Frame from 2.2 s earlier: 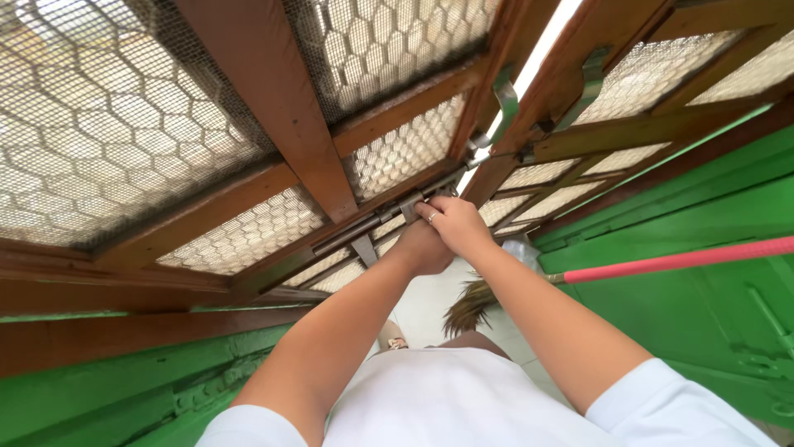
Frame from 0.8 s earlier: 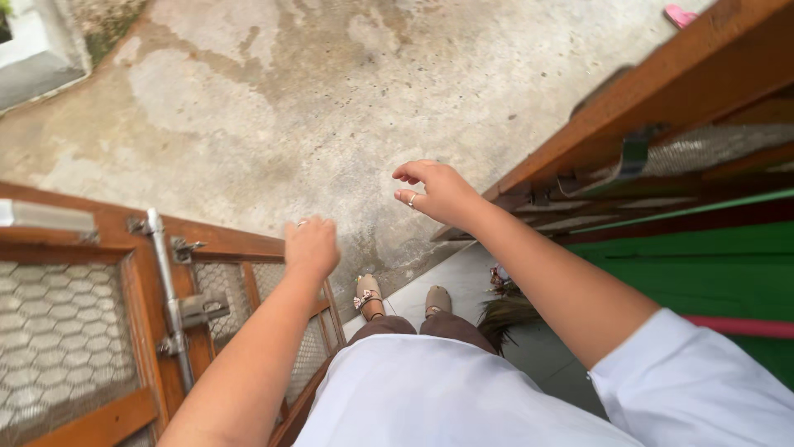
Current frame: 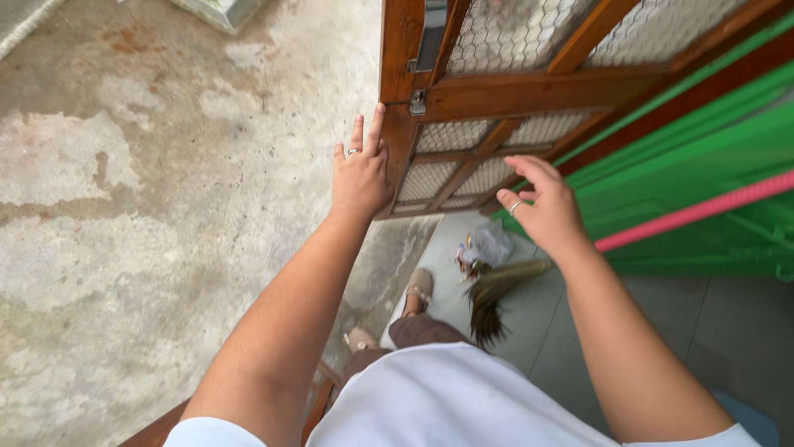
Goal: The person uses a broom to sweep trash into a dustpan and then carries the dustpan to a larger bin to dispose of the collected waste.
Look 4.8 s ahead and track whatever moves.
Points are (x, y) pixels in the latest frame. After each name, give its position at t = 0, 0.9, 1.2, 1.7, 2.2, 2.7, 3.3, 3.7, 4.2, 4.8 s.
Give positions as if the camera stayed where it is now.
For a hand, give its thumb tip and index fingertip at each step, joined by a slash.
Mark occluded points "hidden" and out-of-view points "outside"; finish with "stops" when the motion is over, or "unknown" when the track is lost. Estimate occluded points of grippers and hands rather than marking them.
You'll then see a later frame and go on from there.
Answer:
wooden mesh door with handle and small catch: (521, 99) (524, 16) (448, 52) (448, 52) hidden hidden hidden hidden hidden hidden
left hand: (381, 172)/(379, 147) (321, 74)/(303, 43) (278, 3)/outside outside outside outside outside outside outside outside
right hand: (503, 190)/(509, 155) (338, 68)/(336, 45) outside outside outside outside outside outside outside outside

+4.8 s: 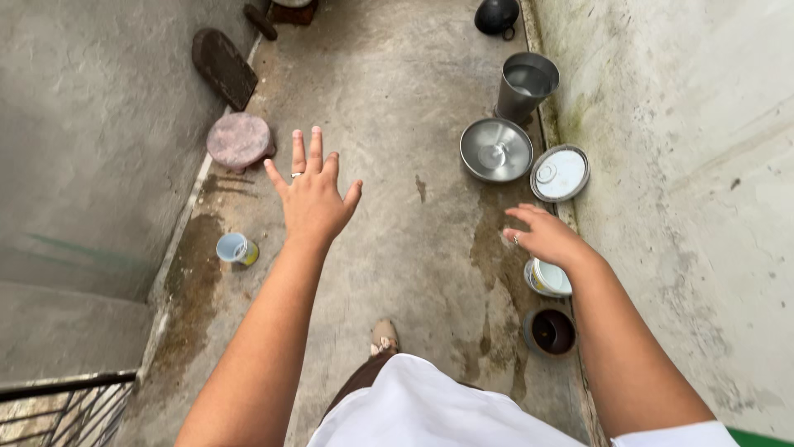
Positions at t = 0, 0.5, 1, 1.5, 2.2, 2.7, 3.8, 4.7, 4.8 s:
metal dustpan: hidden hidden hidden hidden outside outside outside (552, 27) (545, 63)
left hand: (357, 183)/(332, 154) outside outside outside outside outside outside (622, 2)/(634, 6) (608, 40)/(621, 44)
right hand: (504, 232)/(507, 209) (571, 42)/(580, 31) outside outside outside outside outside (502, 45)/(506, 51) (490, 77)/(493, 83)

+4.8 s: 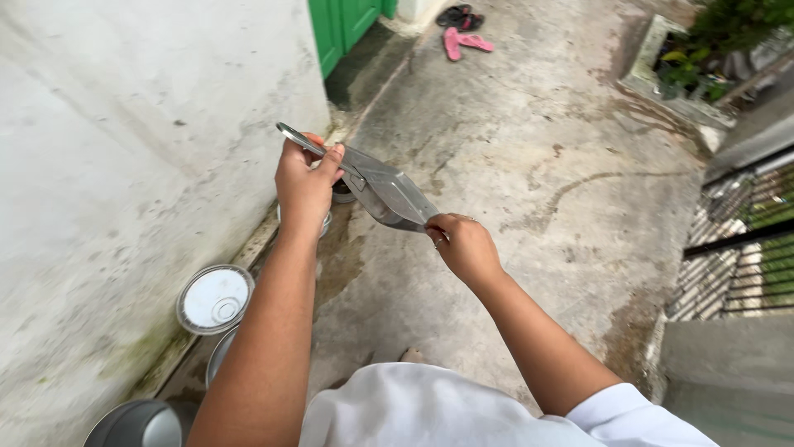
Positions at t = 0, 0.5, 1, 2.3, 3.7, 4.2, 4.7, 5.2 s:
metal dustpan: (387, 194) (484, 28) outside outside outside outside outside outside
left hand: (341, 148)/(323, 144) outside outside outside outside outside outside outside
right hand: (431, 233)/(429, 228) (498, 92)/(499, 96) outside outside outside outside outside outside

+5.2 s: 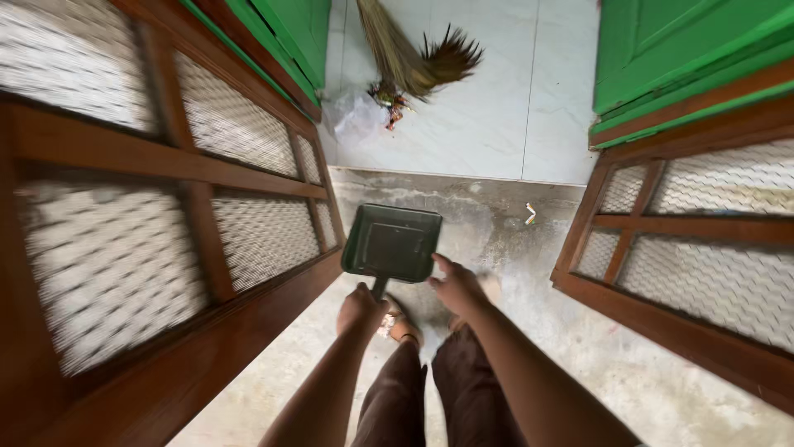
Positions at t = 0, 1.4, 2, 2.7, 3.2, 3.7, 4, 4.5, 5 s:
metal dustpan: (392, 243) (376, 201) stops
grass broom with pink handle: (397, 50) (397, 50) (397, 50) (397, 50) (397, 50) (397, 50) (397, 50) (397, 50) outside
left hand: (383, 304)/(367, 298) (376, 254)/(367, 253) (371, 248)/(361, 246) (368, 243)/(361, 241) (380, 210)/(372, 198) (377, 108)/(349, 83) outside outside outside
right hand: (428, 282)/(436, 254) (398, 231)/(394, 212) (393, 232)/(393, 217) (391, 230)/(392, 214) (405, 193)/(407, 183) (437, 95)/(441, 74) outside outside outside

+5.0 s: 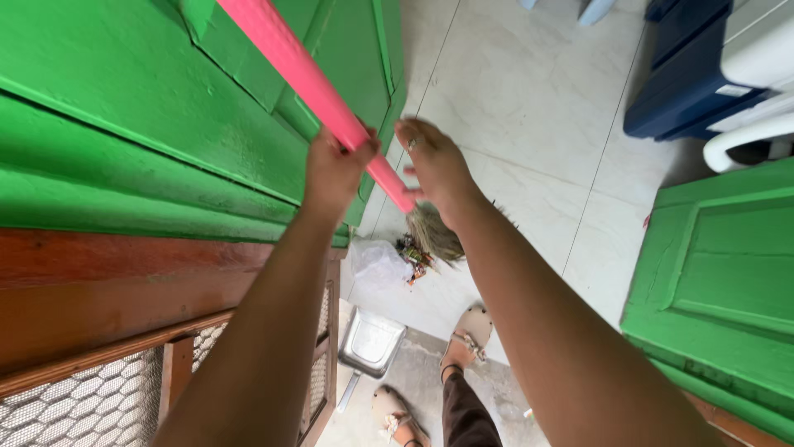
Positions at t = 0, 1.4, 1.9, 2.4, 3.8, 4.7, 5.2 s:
grass broom with pink handle: (391, 184) (507, 342) (478, 331) (455, 357) (502, 395) (406, 288) (427, 356)
crumpled clear plastic bag: (377, 263) (377, 263) (377, 263) (377, 263) (349, 346) (341, 349) outside
pile of colorful wrappers and debris: (414, 256) (414, 256) (414, 256) (407, 276) (378, 364) (367, 374) (360, 394)
left hand: (375, 143)/(364, 130) outside/(354, 420) outside/(331, 418) outside/(332, 421) outside/(311, 419) outside/(294, 410) outside/(299, 412)
right hand: (402, 129)/(404, 123) outside outside outside outside (396, 443)/(401, 430) outside

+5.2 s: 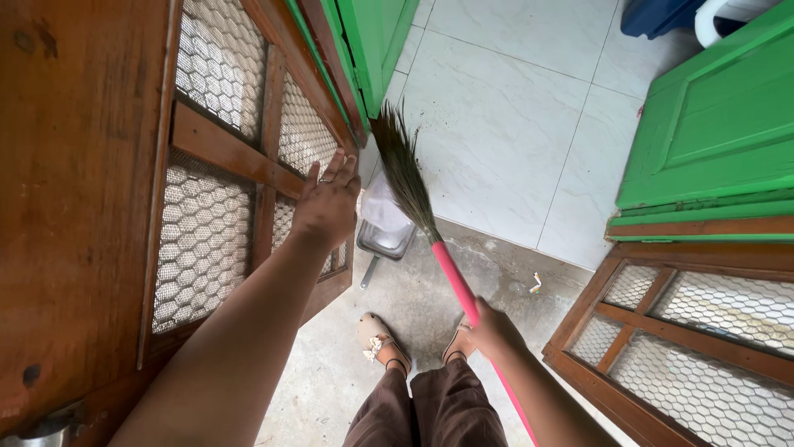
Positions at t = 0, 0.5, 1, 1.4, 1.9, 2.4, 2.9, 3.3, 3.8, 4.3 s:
grass broom with pink handle: (438, 245) (491, 217) (454, 259) (520, 287) (453, 281) (461, 308) (450, 243) (429, 247) (466, 305) (487, 310)
crumpled clear plastic bag: (383, 206) (386, 230) stops
pile of colorful wrappers and debris: (403, 182) (402, 177) (393, 178) (397, 187) (397, 187) (387, 192) (385, 193) (379, 191) (379, 201) (395, 209)
left hand: (341, 204)/(355, 177) (345, 205)/(357, 178) (346, 206)/(359, 181) (352, 212)/(366, 186) (360, 214)/(370, 185) (351, 209)/(363, 185) stops
right hand: (469, 327)/(470, 300) (525, 297)/(527, 269) (502, 338)/(500, 298) (563, 410)/(571, 356) (499, 371)/(500, 326) (511, 422)/(513, 374) (481, 342)/(491, 299) (465, 315)/(467, 286) (523, 419)/(525, 367) (531, 413)/(537, 362)

